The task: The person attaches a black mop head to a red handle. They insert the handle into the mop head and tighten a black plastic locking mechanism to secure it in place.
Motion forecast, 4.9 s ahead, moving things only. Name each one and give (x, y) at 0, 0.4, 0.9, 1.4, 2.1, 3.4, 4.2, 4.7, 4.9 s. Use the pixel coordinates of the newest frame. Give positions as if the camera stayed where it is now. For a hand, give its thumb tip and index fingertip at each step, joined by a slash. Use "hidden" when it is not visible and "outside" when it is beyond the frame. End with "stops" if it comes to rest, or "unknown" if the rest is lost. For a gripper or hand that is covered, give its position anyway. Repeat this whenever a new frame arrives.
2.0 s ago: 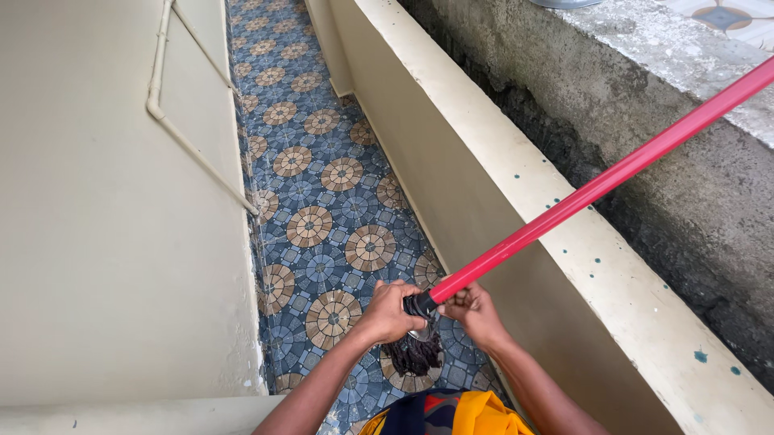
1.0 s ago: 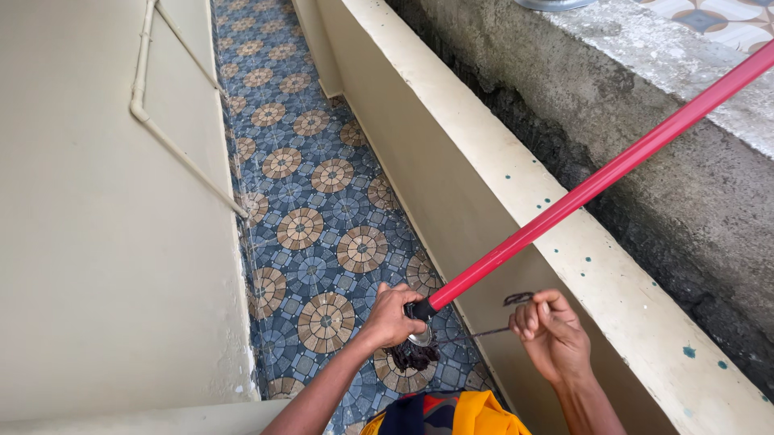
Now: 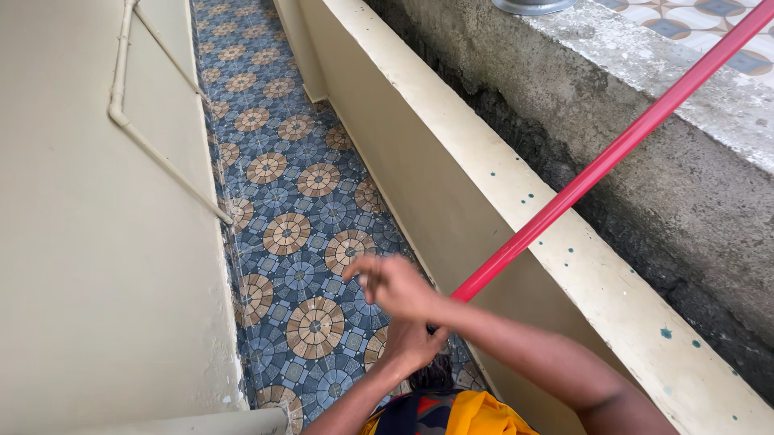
mop with red handle and black head: (578, 188) (570, 195) (572, 194) (571, 194) (583, 190) (591, 184) (573, 181) (577, 172) (576, 169)
thin black string: hidden hidden hidden hidden (487, 319) (488, 312) (469, 250) (465, 240) hidden
left hand: (450, 327)/(439, 316) (442, 319)/(432, 303) (446, 325)/(443, 307) (448, 315)/(442, 299) (470, 305)/(455, 304) (471, 323)/(453, 302) (476, 326)/(462, 308) (470, 314)/(457, 290) (462, 311)/(454, 287)
right hand: (368, 280)/(347, 279) (451, 358)/(443, 353) (457, 330)/(461, 323) (450, 315)/(460, 306) (472, 331)/(474, 325) (517, 282)/(508, 273) (475, 251)/(475, 244) (471, 240)/(469, 232) (480, 290)/(472, 275)

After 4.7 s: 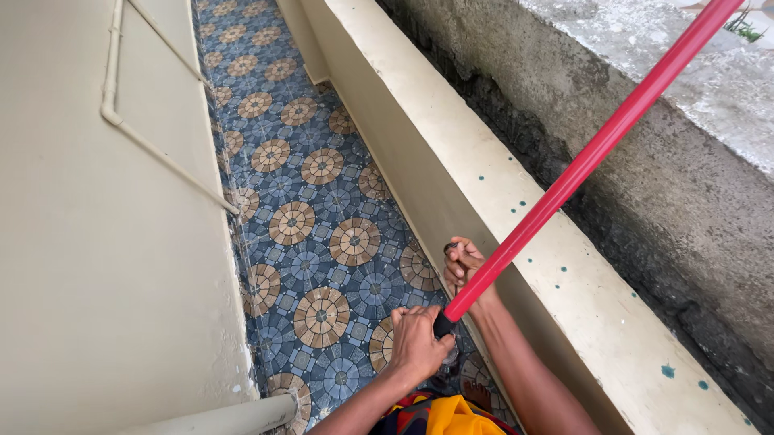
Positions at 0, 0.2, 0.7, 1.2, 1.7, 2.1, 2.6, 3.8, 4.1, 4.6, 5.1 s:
mop with red handle and black head: (573, 178) (573, 174) (570, 183) (572, 185) (581, 190) (573, 197) (581, 193) (578, 193) (576, 193) stops
thin black string: (450, 250) hidden hidden hidden hidden (449, 303) hidden hidden hidden hidden hidden
left hand: (451, 338)/(439, 309) (442, 334)/(436, 306) (460, 343)/(456, 312) (447, 351)/(434, 290) (471, 349)/(450, 327) (474, 362)/(454, 330) (477, 369)/(470, 343) (471, 371)/(455, 339) (465, 363)/(453, 332) (467, 362)/(457, 336) (466, 353)/(460, 325)
right hand: (457, 251)/(455, 242) (466, 307)/(457, 288) (465, 338)/(468, 342) (467, 325)/(467, 320) (466, 422)/(469, 414) (439, 274)/(442, 271) (523, 298)/(506, 296) (476, 333)/(466, 325) (485, 334)/(477, 324) (483, 345)/(474, 334) (485, 360)/(481, 352)

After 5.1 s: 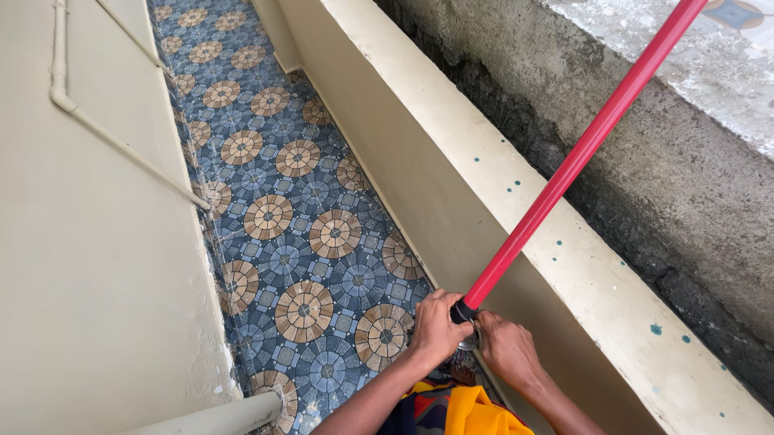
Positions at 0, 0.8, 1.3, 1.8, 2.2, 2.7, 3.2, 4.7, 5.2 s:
mop with red handle and black head: (568, 170) (568, 178) (573, 186) (563, 183) (571, 182) (557, 175) (558, 168) (562, 156) (562, 155)
thin black string: hidden hidden hidden (536, 337) hidden hidden hidden (448, 273) (454, 280)
left hand: (470, 324)/(463, 298) (486, 324)/(492, 299) (515, 324)/(514, 322) (509, 304)/(507, 305) (509, 343)/(492, 283) (470, 326)/(453, 292) (453, 314)/(440, 280) (459, 281)/(450, 292) (457, 288)/(457, 292)
right hand: (487, 331)/(482, 324) (494, 360)/(484, 346) (506, 375)/(499, 355) (569, 320)/(555, 323) (514, 257)/(513, 259) (488, 237)/(485, 248) (473, 275)/(468, 271) (447, 262)/(448, 264) (498, 274)/(482, 273)

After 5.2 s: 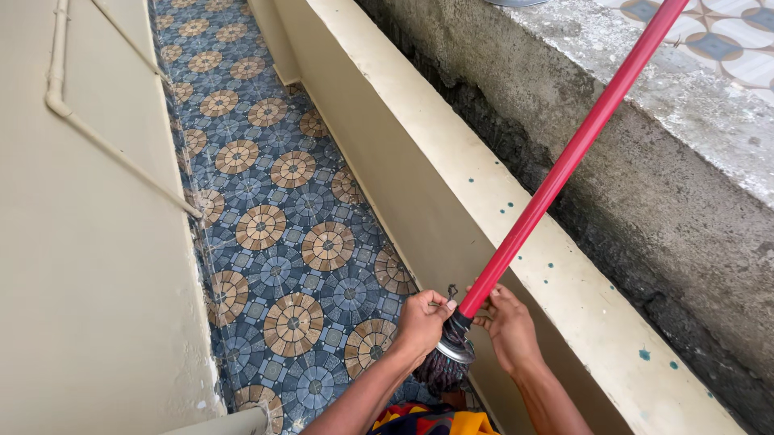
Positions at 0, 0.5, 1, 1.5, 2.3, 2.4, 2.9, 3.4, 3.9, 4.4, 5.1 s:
mop with red handle and black head: (559, 175) (587, 190) (599, 190) (599, 187) (598, 196) (597, 197) (586, 196) (588, 193) (592, 190) (592, 183) (585, 185)
thin black string: (451, 295) (467, 311) (473, 318) (470, 300) (483, 322) (481, 323) (483, 327) (480, 320) (485, 316) (489, 313) (501, 316)
left hand: (454, 302)/(453, 307) (473, 321)/(471, 323) (468, 313)/(469, 321) (477, 315)/(469, 313) (485, 330)/(481, 330) (472, 346)/(469, 318) (471, 323)/(471, 321) (480, 334)/(467, 326) (483, 334)/(479, 328) (487, 324)/(479, 317) (496, 316)/(488, 306)
right hand: (495, 290)/(479, 289) (520, 261)/(501, 290) (531, 270)/(505, 289) (515, 284)/(532, 277) (485, 336)/(490, 327) (488, 334)/(488, 326) (494, 335)/(492, 325) (493, 323)/(488, 314) (492, 322)/(490, 310) (493, 320)/(492, 311) (497, 331)/(493, 318)

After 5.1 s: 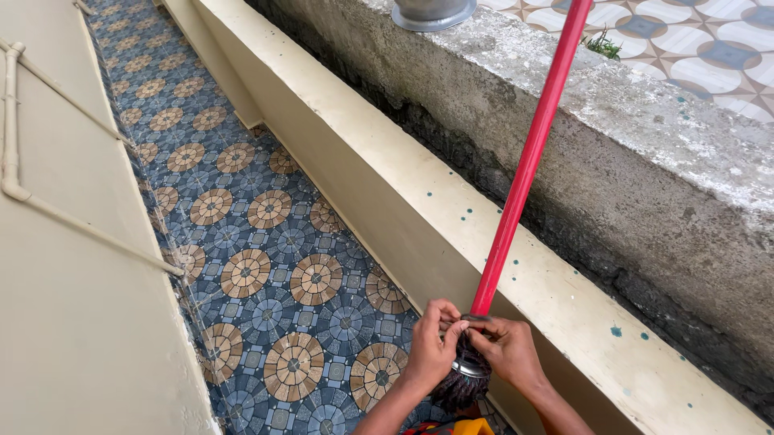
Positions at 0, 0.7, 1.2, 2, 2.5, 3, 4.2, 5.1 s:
mop with red handle and black head: (522, 182) (525, 173) (563, 61) (537, 91) (528, 110) (534, 106) (532, 106) (535, 100)
thin black string: (472, 319) (467, 314) (486, 154) (482, 200) (478, 223) (476, 220) (488, 212) (488, 209)
left hand: (464, 320)/(456, 312) (460, 317)/(462, 313) (479, 142)/(473, 112) (465, 194)/(481, 188) (442, 205)/(454, 210) (454, 209)/(453, 213) (484, 223)/(480, 216) (483, 225)/(484, 212)
right hand: (471, 334)/(467, 322) (474, 314)/(474, 301) (490, 155)/(499, 131) (489, 193)/(491, 209) (508, 234)/(511, 245) (510, 215)/(497, 215) (487, 224)/(499, 197) (491, 222)/(497, 204)

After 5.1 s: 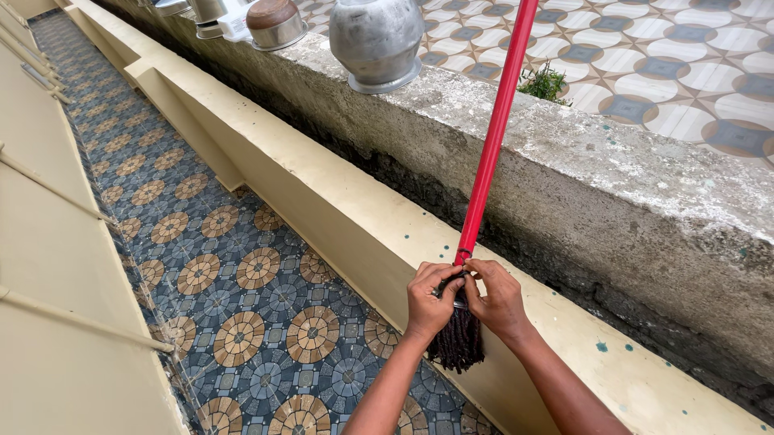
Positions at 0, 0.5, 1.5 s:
mop with red handle and black head: (487, 162) (485, 158) (463, 138)
thin black string: (462, 265) (460, 265) (429, 293)
left hand: (459, 279)/(458, 267) (456, 272)/(457, 271) (417, 287)/(417, 281)
right hand: (467, 276)/(469, 259) (461, 285)/(463, 269) (444, 226)/(454, 217)

